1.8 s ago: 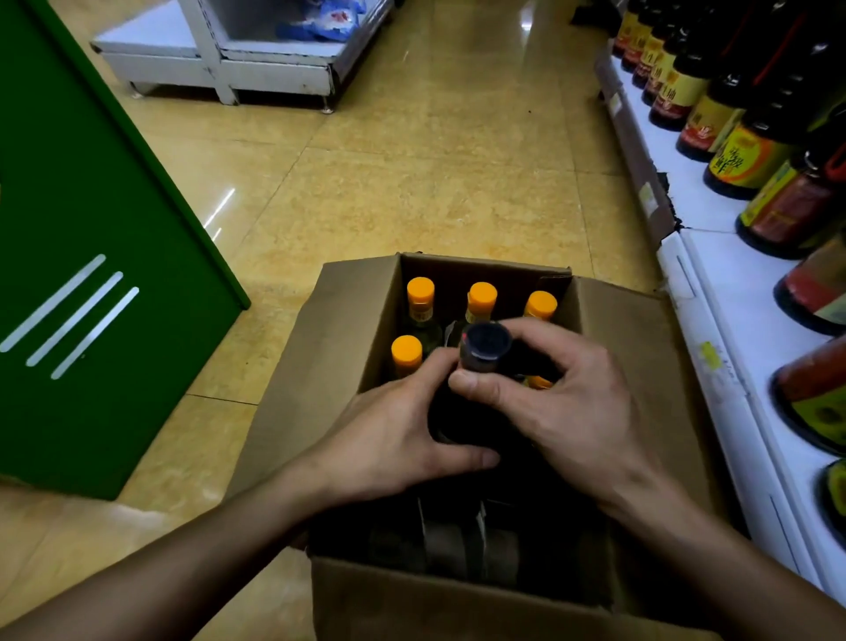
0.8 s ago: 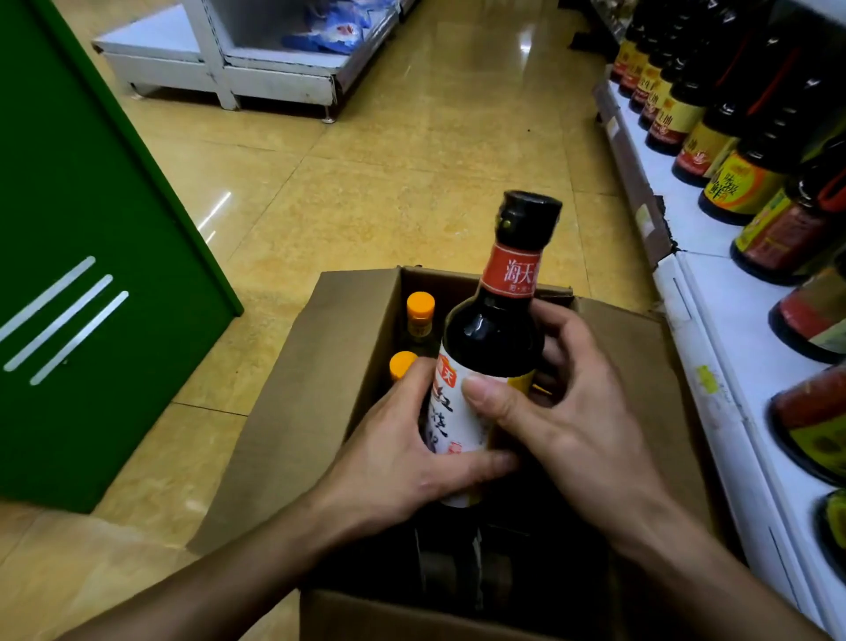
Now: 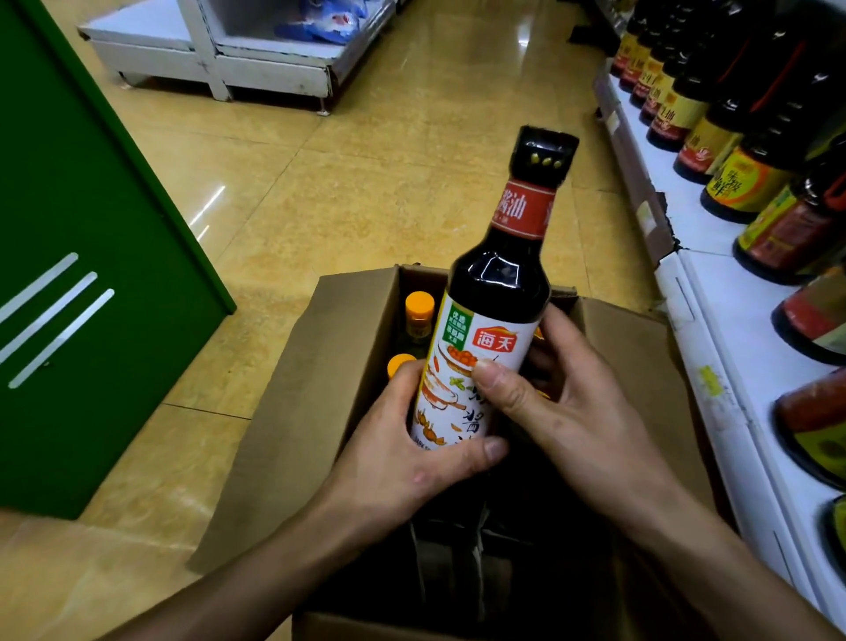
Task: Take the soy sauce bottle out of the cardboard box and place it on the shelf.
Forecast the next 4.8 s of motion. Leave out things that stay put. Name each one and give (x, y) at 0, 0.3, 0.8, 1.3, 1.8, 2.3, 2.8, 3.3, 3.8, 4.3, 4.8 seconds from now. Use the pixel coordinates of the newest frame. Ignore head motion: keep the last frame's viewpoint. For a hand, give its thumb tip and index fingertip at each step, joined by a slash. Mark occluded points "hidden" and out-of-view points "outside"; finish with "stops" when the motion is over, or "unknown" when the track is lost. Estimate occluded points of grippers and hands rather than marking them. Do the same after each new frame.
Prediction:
dark soy sauce bottle with white label: (486, 315) (501, 327) (487, 316) (507, 213) hidden hidden hidden hidden hidden hidden hidden
left hand: (502, 456)/(466, 374) (502, 473)/(487, 392) (496, 459)/(477, 385) (510, 415)/(496, 353) unknown
right hand: (478, 378)/(487, 297) (510, 387)/(498, 324) (483, 374)/(475, 315) (496, 329)/(511, 257) unknown

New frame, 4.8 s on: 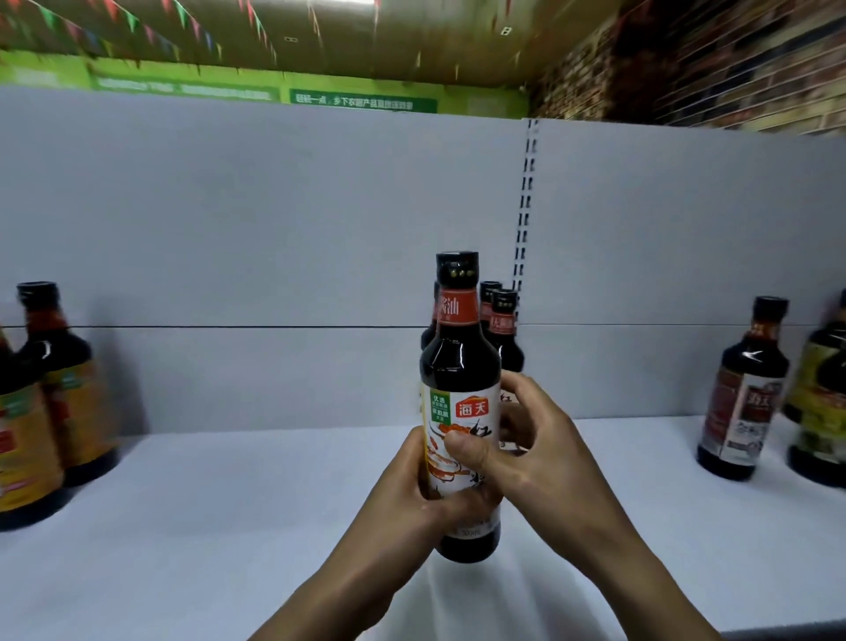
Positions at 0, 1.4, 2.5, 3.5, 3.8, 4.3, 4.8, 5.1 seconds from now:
dark soy sauce bottle with white label: (461, 407) (535, 408) (517, 405) (526, 415) (527, 407) hidden hidden hidden
left hand: (494, 495)/(473, 430) (560, 497)/(523, 420) (531, 489)/(494, 417) (529, 495)/(488, 413) (452, 513)/(413, 452) outside unknown
right hand: (446, 443)/(468, 380) (516, 463)/(523, 409) (495, 479)/(512, 421) (516, 478)/(539, 481) (447, 498)/(445, 492) outside unknown

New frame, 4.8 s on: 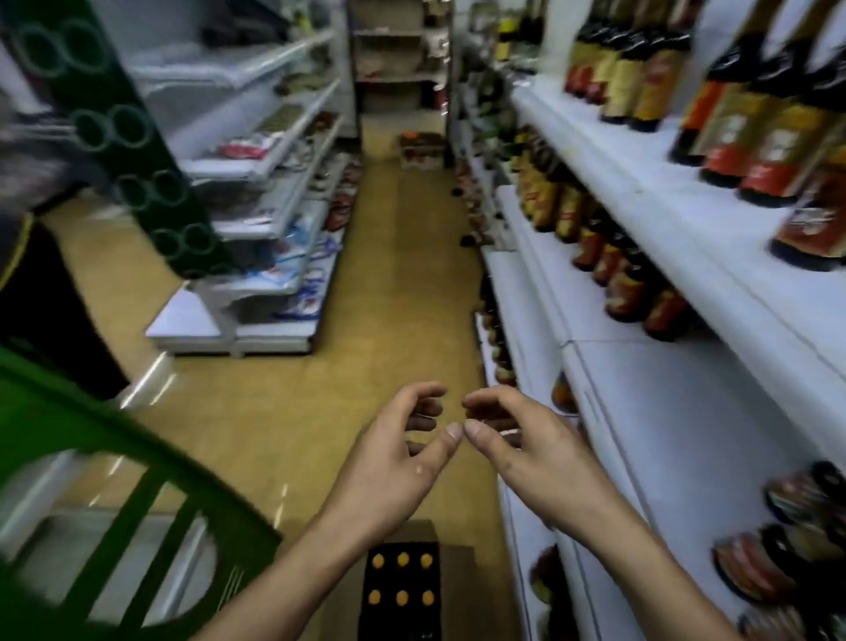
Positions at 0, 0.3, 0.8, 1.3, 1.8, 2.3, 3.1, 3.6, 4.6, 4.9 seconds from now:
dark soy sauce bottle with white label: hidden (424, 637) (424, 637) (424, 637) (424, 637) outside (414, 627) (408, 617) (405, 592) (404, 590)
left hand: (459, 424)/(448, 384) (385, 483)/(372, 445) (375, 556)/(369, 527) (398, 617)/(402, 592) outside/(414, 625) (407, 637)/(414, 612) outside/(422, 611) outside/(415, 612) outside/(409, 608) (416, 636)/(407, 603)
right hand: (466, 417)/(458, 397) (393, 463)/(386, 450) (389, 544)/(386, 531) (408, 605)/(403, 591) (411, 637)/(405, 623) outside/(419, 631) (405, 627)/(411, 604) (404, 621)/(410, 591) (397, 615)/(398, 587) (389, 617)/(398, 591)

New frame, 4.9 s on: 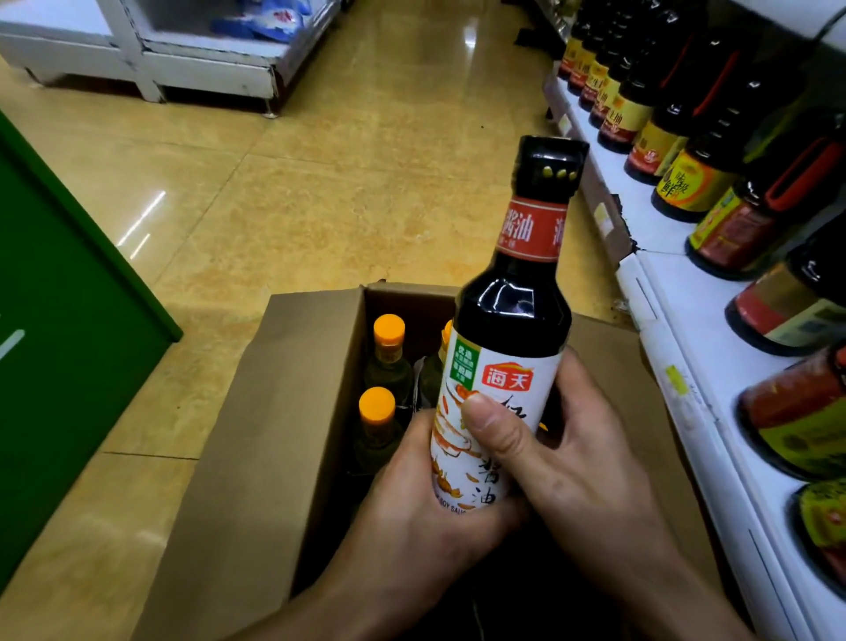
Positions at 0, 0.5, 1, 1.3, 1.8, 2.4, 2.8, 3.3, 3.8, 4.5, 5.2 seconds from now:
dark soy sauce bottle with white label: (505, 346) (506, 330) outside hidden hidden hidden hidden hidden hidden hidden hidden
left hand: (544, 501)/(493, 408) (523, 490)/(496, 398) (768, 316)/(627, 215) unknown
right hand: (457, 413)/(485, 344) (490, 395)/(492, 337) outside unknown

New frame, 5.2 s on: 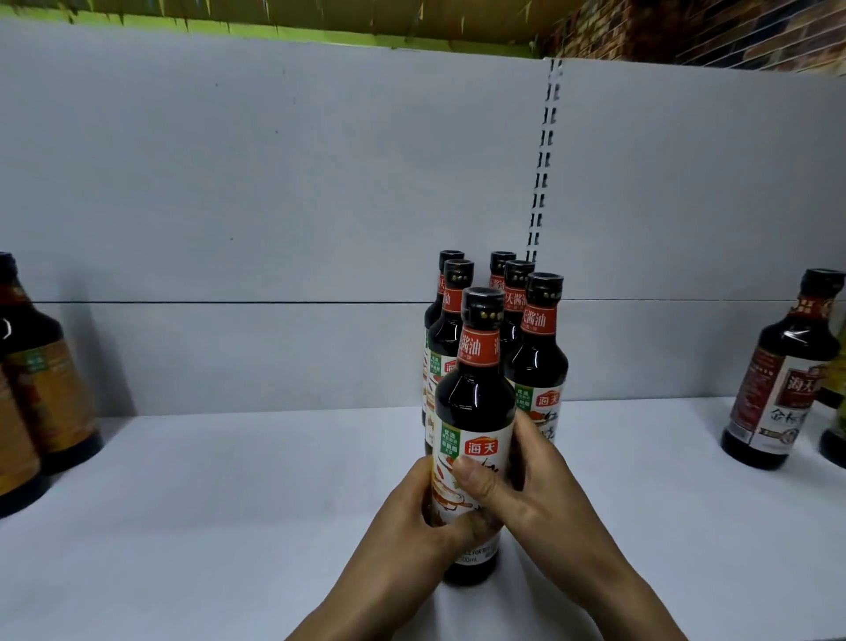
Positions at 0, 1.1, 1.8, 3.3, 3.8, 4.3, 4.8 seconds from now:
dark soy sauce bottle with white label: (535, 377) (536, 395) (533, 394) hidden hidden hidden hidden
dark soy sauce bottle with white label: (473, 436) (461, 398) (465, 395) hidden hidden hidden hidden
left hand: (499, 519)/(476, 459) (498, 445)/(466, 413) (502, 438)/(460, 401) unknown
right hand: (454, 465)/(463, 399) (517, 436)/(559, 424) (527, 415)/(544, 365) outside unknown

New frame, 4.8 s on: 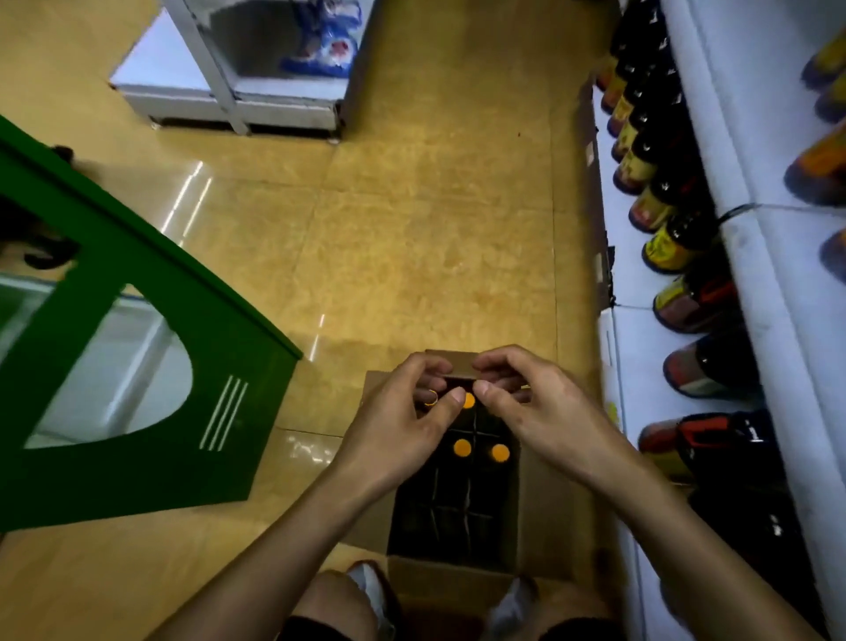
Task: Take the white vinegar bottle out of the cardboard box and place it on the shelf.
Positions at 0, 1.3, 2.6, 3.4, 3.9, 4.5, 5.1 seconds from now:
clear white vinegar bottle with orange cap: (494, 461) (487, 467) (492, 478) (481, 449) (474, 443) (469, 433) (466, 409)
left hand: (462, 389)/(454, 364) (472, 465)/(479, 448) (495, 513)/(492, 460) (492, 503)/(484, 457) (482, 490)/(482, 457) (476, 482)/(472, 448) (472, 462)/(471, 428)
right hand: (474, 382)/(470, 362) (488, 465)/(488, 440) (501, 468)/(499, 433) (468, 479)/(483, 434) (473, 461)/(470, 422) (462, 473)/(463, 435) (454, 446)/(460, 412)

